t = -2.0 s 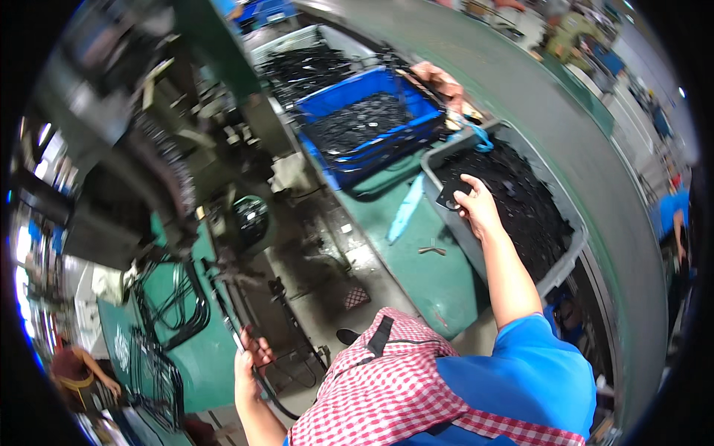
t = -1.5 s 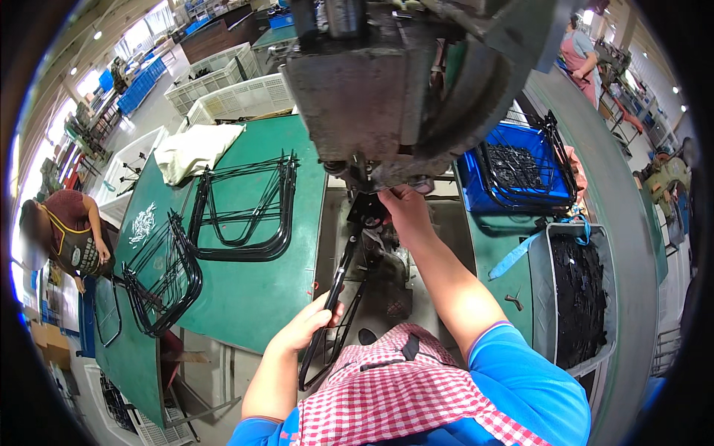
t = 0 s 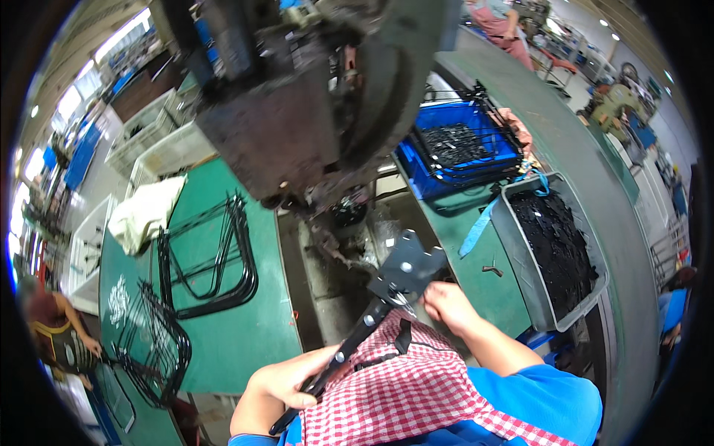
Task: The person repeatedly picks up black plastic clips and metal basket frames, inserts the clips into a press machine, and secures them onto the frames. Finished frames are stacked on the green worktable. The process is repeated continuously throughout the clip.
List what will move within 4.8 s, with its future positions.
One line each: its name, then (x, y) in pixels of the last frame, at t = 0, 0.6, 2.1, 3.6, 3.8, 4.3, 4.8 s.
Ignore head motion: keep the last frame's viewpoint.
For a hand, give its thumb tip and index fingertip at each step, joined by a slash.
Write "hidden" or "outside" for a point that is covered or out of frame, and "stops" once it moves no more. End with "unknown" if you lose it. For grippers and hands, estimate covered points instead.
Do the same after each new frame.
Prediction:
black U-shaped metal frame: (355, 340) (570, 147) hidden hidden hidden hidden hidden
stack of black metal frames: (151, 348) (151, 348) (151, 348) (156, 353) (152, 355) (144, 350) (157, 278)
left hand: (316, 408)/(352, 351) (525, 166)/(487, 101) (379, 271)/(381, 261) (169, 397)/(174, 396) (168, 398)/(171, 398) (162, 395)/(162, 398) (159, 338)/(151, 337)
right hand: (424, 291)/(421, 304) (582, 292)/(569, 296) (432, 266)/(428, 271) (178, 332)/(187, 331) (170, 330)/(181, 330) (177, 329)/(176, 322) (227, 287)/(224, 271)

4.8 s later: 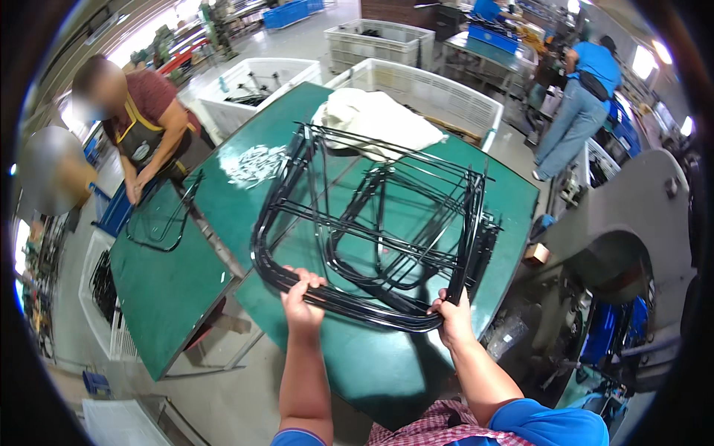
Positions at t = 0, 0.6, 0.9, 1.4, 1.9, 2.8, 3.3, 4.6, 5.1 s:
stack of black metal frames: (371, 229) (430, 239) (428, 247) stops
black U-shaped metal frame: hidden hidden (446, 252) outside (520, 438) (509, 415) (504, 414) (500, 433) (506, 412)
flat black clip plate: hidden hidden hidden hidden hidden hidden hidden (588, 423) (570, 351)
left hand: (304, 284)/(290, 269) (360, 265)/(334, 248) (230, 363)/(256, 283) outside outside/(518, 429) (509, 439)/(510, 400) (501, 433)/(506, 394) stops
right hand: (435, 306)/(446, 290) (478, 302)/(496, 273) (491, 340)/(511, 298) (522, 381)/(533, 363) (557, 322)/(560, 317) (572, 332)/(576, 328) (568, 344)/(568, 336) (588, 422)/(591, 417) (577, 351)/(583, 336)

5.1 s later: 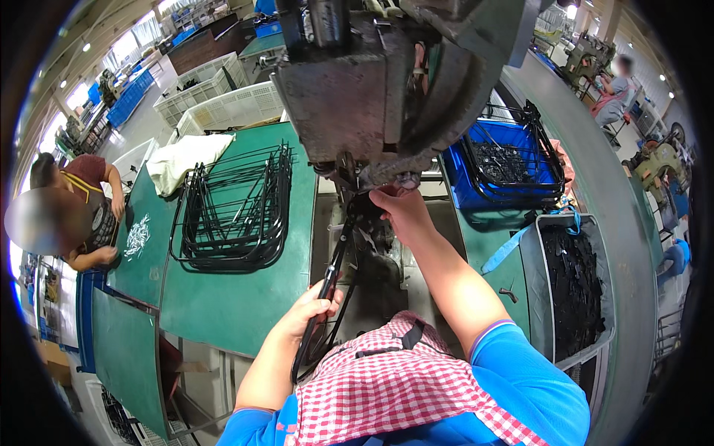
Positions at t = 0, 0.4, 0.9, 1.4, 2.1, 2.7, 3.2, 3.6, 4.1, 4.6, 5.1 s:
black U-shaped metal frame: (332, 290) (327, 286) (329, 289) (326, 291) (409, 327) (372, 315) (330, 285) (334, 280) (347, 291) (350, 294) (356, 296)
flat black clip plate: (367, 205) (358, 206) (356, 210) (347, 201) (198, 338) hidden hidden hidden hidden hidden hidden
left hand: (328, 305)/(341, 278) (329, 301)/(342, 284) (333, 300)/(345, 274) (334, 309)/(344, 276) (301, 365)/(301, 331) (382, 327)/(363, 294) (337, 314)/(346, 276) (332, 311)/(346, 278) (354, 312)/(351, 284) (339, 306)/(337, 282) (347, 304)/(337, 281)
right hand: (371, 199)/(375, 185) (364, 183)/(367, 179) (363, 190)/(366, 190) (397, 197)/(387, 203) (559, 296)/(501, 280) (376, 267)/(373, 262) (392, 196)/(392, 180) (398, 190)/(397, 180) (351, 212)/(349, 211) (444, 203)/(444, 192) (525, 258)/(538, 256)

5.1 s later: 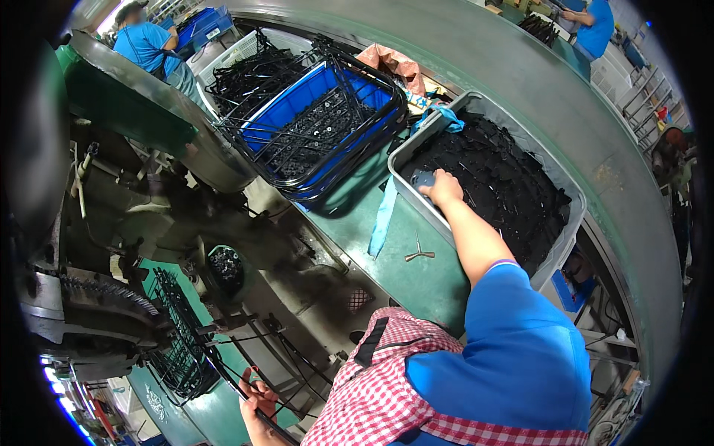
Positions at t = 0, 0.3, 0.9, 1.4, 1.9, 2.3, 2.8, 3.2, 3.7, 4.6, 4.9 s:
black U-shaped metal frame: (262, 377) (260, 380) (233, 396) (218, 404) (216, 399) (219, 402) (223, 404) (223, 409) (237, 441) (327, 87) (316, 117)
flat black clip plate: (423, 180) (462, 190) (249, 295) (207, 321) (220, 307) (214, 309) (220, 306) (217, 312) (272, 353) hidden hidden
left hand: (252, 397)/(247, 370) (252, 398)/(249, 369) (253, 399)/(256, 364) (249, 399)/(252, 365) (247, 400)/(253, 365) (248, 399)/(253, 365) (253, 397)/(250, 364) (246, 402)/(248, 366) outside/(269, 421) (282, 202)/(266, 189) (296, 191)/(294, 199)
right hand: (423, 192)/(438, 176) (456, 181)/(461, 178) (266, 289)/(252, 289) (219, 316)/(206, 316) (203, 292)/(207, 284) (202, 295)/(197, 283) (207, 290)/(202, 271) (203, 292)/(206, 287) (309, 373)/(310, 372) (455, 119)/(456, 110) (399, 102)/(400, 93)

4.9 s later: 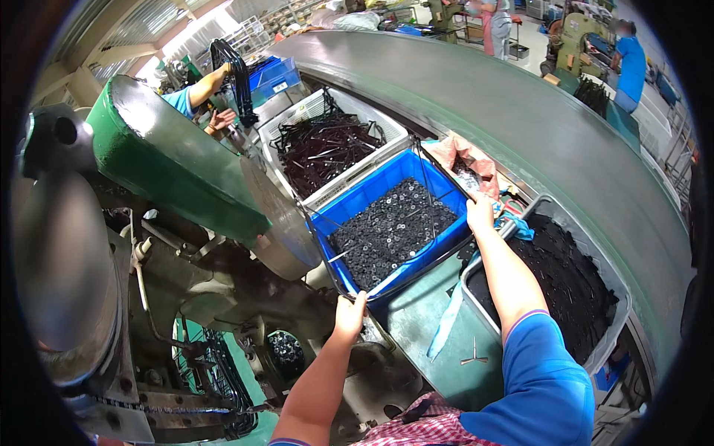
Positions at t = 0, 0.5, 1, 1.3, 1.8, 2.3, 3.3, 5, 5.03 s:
black U-shaped metal frame: (390, 223) (389, 242) stops
black U-shaped metal frame: hidden hidden (205, 399) (202, 399) outside outside outside outside outside
left hand: (363, 292)/(360, 298) (368, 374)/(367, 375) (229, 440)/(231, 436) (205, 437)/(211, 432) unknown
right hand: (468, 203)/(469, 192) (428, 274)/(428, 265) (255, 424)/(256, 415) (243, 393)/(248, 382) (270, 417)/(275, 418) (299, 351)/(296, 341) (295, 339)/(288, 331) (254, 403)/(247, 392) (257, 399)/(250, 385)

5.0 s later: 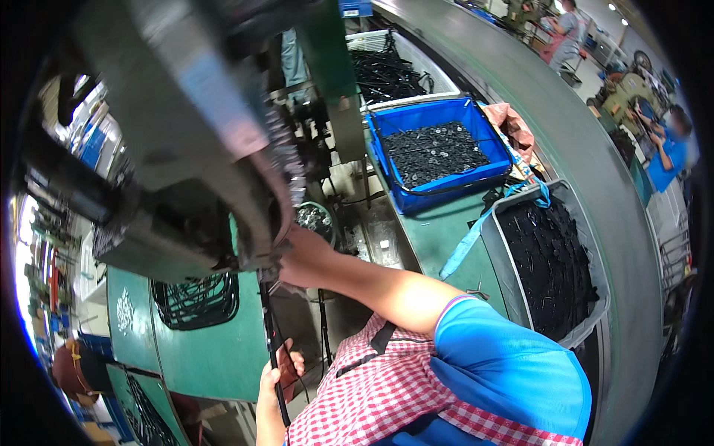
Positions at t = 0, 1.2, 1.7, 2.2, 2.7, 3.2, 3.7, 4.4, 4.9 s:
black U-shaped metal frame: (290, 355) (296, 353) (286, 349) (283, 342) (275, 346) (286, 350) (307, 356) (296, 355) (278, 342)
flat black clip plate: hidden hidden hidden hidden hidden hidden (502, 243) (485, 247) (288, 271)
left hand: (276, 372)/(290, 343) (288, 369)/(293, 345) (281, 364)/(292, 339) (281, 358)/(294, 334) (271, 357)/(288, 333) (261, 351)/(282, 329) (265, 348)/(285, 328) (270, 350)/(288, 326) (273, 346)/(290, 329)
right hand: (273, 264)/(269, 247) (408, 175)/(401, 168) (335, 191)/(335, 185) (302, 206)/(302, 202) (302, 211)/(300, 205) (435, 205)/(427, 204) (500, 250)/(518, 236) (486, 254)/(488, 248) (307, 271)/(292, 268)

